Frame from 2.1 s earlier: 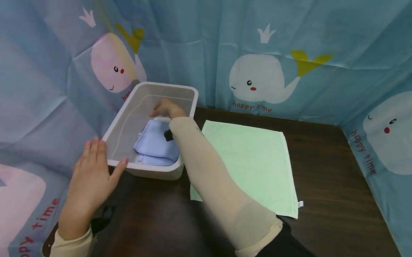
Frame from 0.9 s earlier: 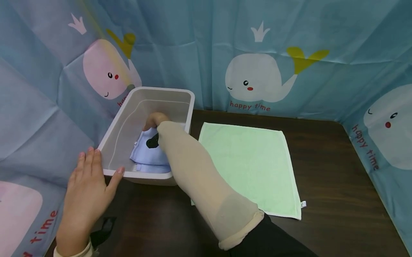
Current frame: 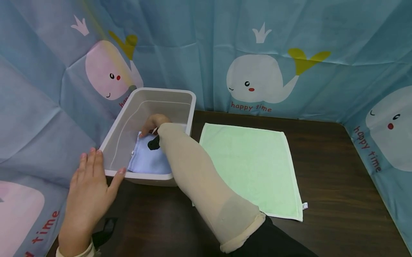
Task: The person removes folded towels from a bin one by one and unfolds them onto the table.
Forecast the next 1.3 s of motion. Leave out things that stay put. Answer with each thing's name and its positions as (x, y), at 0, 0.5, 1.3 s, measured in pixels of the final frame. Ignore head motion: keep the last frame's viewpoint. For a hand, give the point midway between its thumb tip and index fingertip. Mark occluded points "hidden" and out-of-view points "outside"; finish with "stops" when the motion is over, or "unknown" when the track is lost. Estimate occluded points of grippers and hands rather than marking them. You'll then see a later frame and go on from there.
light blue towel: (149, 156) (148, 155) (147, 139)
right hand: (137, 136) (136, 134) (125, 116)

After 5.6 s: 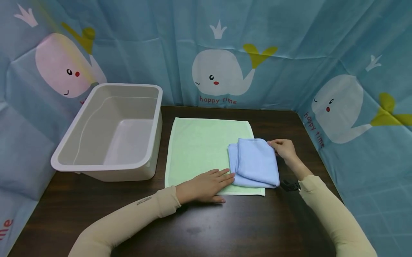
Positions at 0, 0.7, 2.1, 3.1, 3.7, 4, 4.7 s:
light blue towel: (254, 163) (254, 163) (251, 167) (273, 166) stops
right hand: (267, 143) (259, 141) (243, 161) (320, 177) (320, 180) (318, 176) (285, 152)

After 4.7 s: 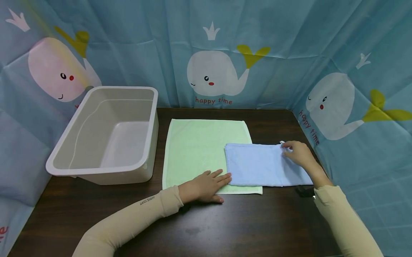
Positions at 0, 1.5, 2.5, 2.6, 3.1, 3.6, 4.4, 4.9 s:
light blue towel: (269, 165) (268, 163) (263, 154) (263, 154) (263, 155) (263, 155) (262, 151) (261, 150)
right hand: (281, 150) (233, 141) (229, 133) (230, 132) (271, 129) (293, 141) (292, 129) (290, 129)

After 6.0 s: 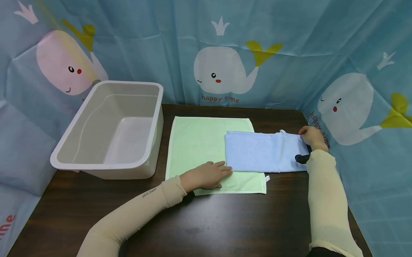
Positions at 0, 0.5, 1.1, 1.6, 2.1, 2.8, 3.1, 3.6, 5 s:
light blue towel: (267, 152) (267, 152) (267, 152) (267, 152) (266, 152) (267, 156) (266, 169) (267, 175) (268, 175)
left hand: (224, 180) (227, 153) (224, 137) (223, 137) (227, 134) (243, 181) (235, 207) (232, 221) unknown
right hand: (299, 135) (299, 137) (299, 134) (297, 137) (297, 137) (297, 138) (296, 139) (296, 139) (290, 143)

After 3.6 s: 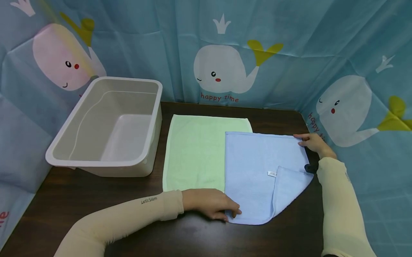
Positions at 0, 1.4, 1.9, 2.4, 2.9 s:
right hand: (294, 139) (288, 144) (277, 165) (287, 174) (315, 197)

